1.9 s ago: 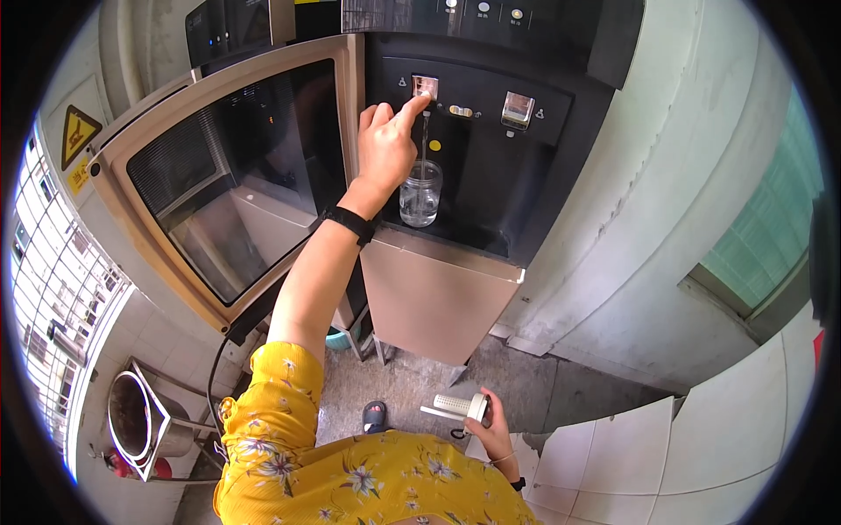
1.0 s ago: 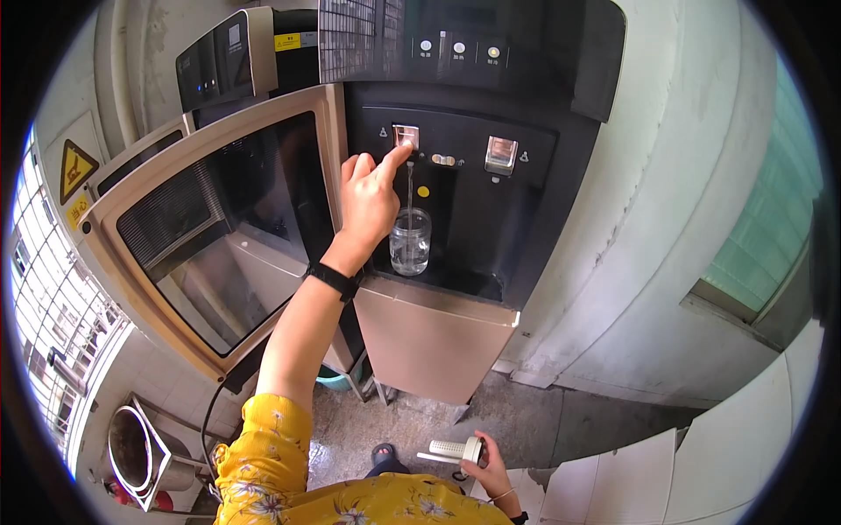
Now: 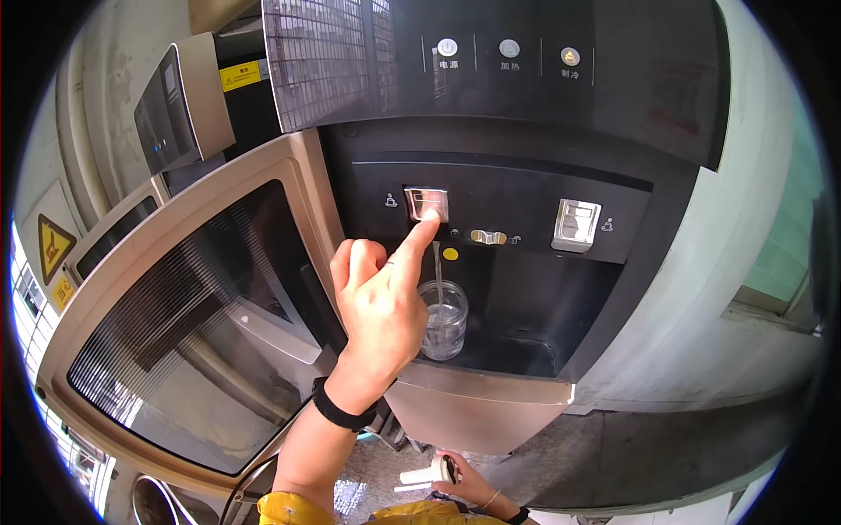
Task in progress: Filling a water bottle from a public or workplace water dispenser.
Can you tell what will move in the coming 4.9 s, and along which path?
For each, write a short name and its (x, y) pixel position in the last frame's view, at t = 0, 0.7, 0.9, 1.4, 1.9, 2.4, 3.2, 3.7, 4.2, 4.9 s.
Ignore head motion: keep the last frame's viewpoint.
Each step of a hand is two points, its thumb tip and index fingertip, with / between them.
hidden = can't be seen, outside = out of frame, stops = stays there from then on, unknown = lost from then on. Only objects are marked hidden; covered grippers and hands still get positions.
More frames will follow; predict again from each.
white bottle lid with infuser and straw: (435, 472) (464, 466) (460, 467) (456, 470) (459, 468) (463, 470) stops
left hand: (393, 274)/(428, 215) (394, 267)/(426, 211) (397, 268)/(430, 211) (397, 273)/(429, 214) (400, 257)/(433, 213) (405, 252)/(435, 215) (413, 252)/(433, 218) (412, 250)/(432, 215) (406, 251)/(434, 213) (402, 250)/(434, 214)
right hand: (431, 486)/(437, 454) (463, 483)/(468, 449) (461, 482)/(467, 449) (454, 484)/(459, 452) (458, 482)/(464, 450) (461, 486)/(469, 450) stops

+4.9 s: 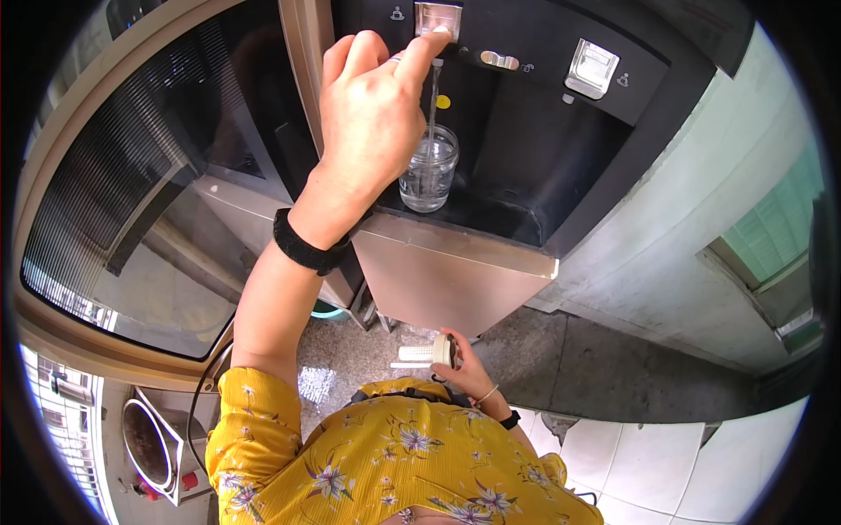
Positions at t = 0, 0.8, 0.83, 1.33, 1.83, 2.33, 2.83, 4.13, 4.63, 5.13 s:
left hand: (404, 75)/(446, 38) (400, 76)/(444, 37) (400, 75)/(444, 36) (395, 78)/(451, 37) (401, 79)/(446, 38) (405, 78)/(445, 36) (404, 79)/(447, 37) (388, 85)/(443, 45) stops

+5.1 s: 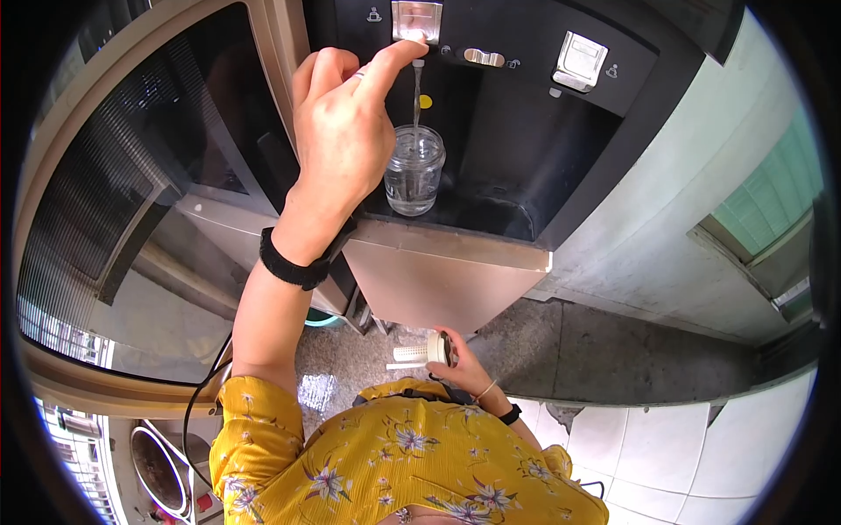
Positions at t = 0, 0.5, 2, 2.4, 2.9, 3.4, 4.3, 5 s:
white bottle lid with infuser and straw: (430, 349) (454, 341) (433, 119) (422, 135) (413, 147) (415, 139) stops
left hand: (365, 92)/(420, 48) (347, 161)/(398, 93) (351, 375)/(364, 359) (355, 377)/(365, 361) (355, 376)/(363, 361) (361, 309)/(372, 293) (434, 155)/(394, 115) (434, 154)/(395, 119)
right hand: (428, 368)/(435, 330) (452, 367)/(462, 312) (425, 140)/(433, 80) (415, 156)/(413, 97) (414, 169)/(397, 117) (466, 177)/(463, 169) (381, 192)/(433, 151) (380, 189)/(432, 151)

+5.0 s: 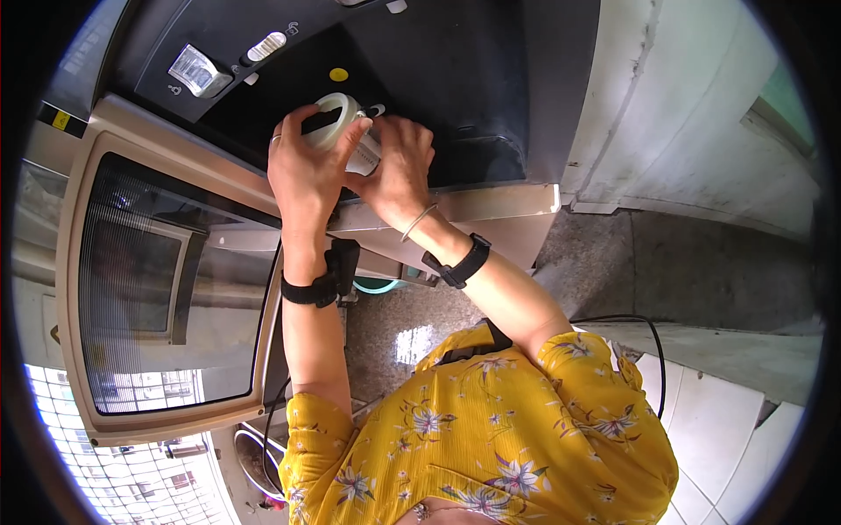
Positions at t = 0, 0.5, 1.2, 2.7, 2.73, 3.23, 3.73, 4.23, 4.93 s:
left hand: (364, 126)/(313, 111) (355, 99)/(303, 86) (352, 115)/(300, 99) (356, 117)/(299, 72) (355, 118)/(299, 75) (327, 138)/(264, 110) (385, 191)/(326, 168) (410, 164)/(335, 144) (400, 148)/(335, 135)
right hand: (341, 176)/(374, 117) (339, 178)/(374, 124) (337, 182)/(374, 130) (342, 184)/(389, 101) (341, 184)/(388, 100) (450, 205)/(481, 142) (360, 127)/(339, 86) (363, 149)/(321, 104) (361, 140)/(306, 116)

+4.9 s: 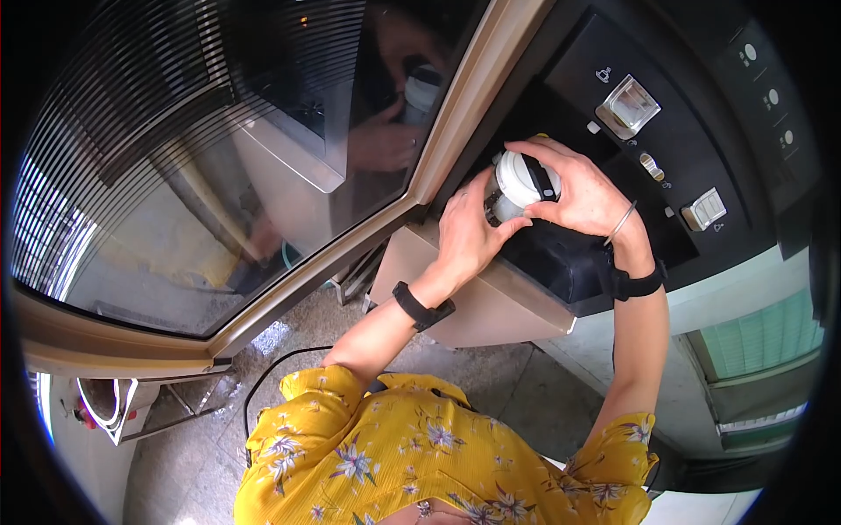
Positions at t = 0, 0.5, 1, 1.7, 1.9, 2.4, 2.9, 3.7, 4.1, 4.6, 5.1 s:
white bottle lid with infuser and straw: (528, 177) (528, 175) (527, 172) (528, 172) (525, 172) (526, 173) (534, 178) (510, 166) (518, 174) (518, 169) (517, 164)
clear water bottle: (502, 203) (501, 203) (498, 206) (499, 205) (499, 204) (500, 205) (503, 219) (493, 208) (485, 200) (488, 197) (497, 208)
left hand: (523, 224)/(488, 166) (524, 225)/(487, 167) (482, 267)/(466, 212) (482, 245)/(486, 212) (482, 245)/(485, 212) (474, 226)/(488, 200) (562, 174)/(548, 139) (537, 185)/(524, 137) (541, 197)/(554, 158) (541, 199)/(550, 129) (548, 192)/(536, 116)
right hand: (531, 205)/(512, 143) (525, 203)/(516, 142) (539, 208)/(519, 135) (531, 205)/(516, 134) (529, 204)/(513, 130) (550, 175)/(564, 133) (526, 242)/(531, 226) (473, 215)/(520, 189) (463, 206)/(518, 186) (455, 210)/(534, 185) (492, 237)/(557, 217)

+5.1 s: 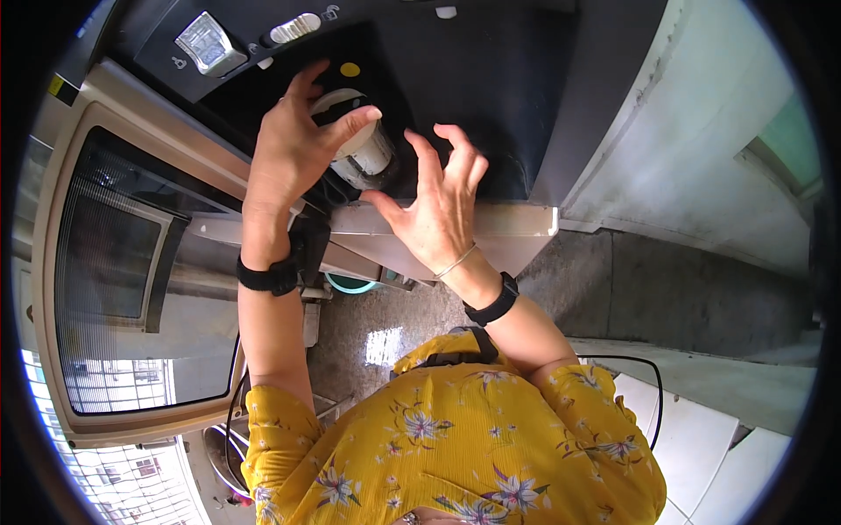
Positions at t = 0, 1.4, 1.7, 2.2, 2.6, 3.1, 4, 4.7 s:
white bottle lid with infuser and straw: (342, 117) (340, 123) (343, 122) (344, 122) (345, 118) (342, 120) (353, 119) (359, 118)
left hand: (375, 118)/(317, 66) (359, 146)/(322, 94) (363, 148)/(318, 98) (362, 146)/(323, 103) (377, 122)/(328, 90) (373, 136)/(325, 69) (407, 182)/(338, 159) (399, 171)/(333, 154)
right hand: (374, 196)/(413, 128) (379, 168)/(375, 108) (400, 157)/(366, 109) (399, 157)/(370, 105) (349, 184)/(389, 120) (343, 184)/(388, 122) (384, 125)/(304, 117) (389, 132)/(315, 114)

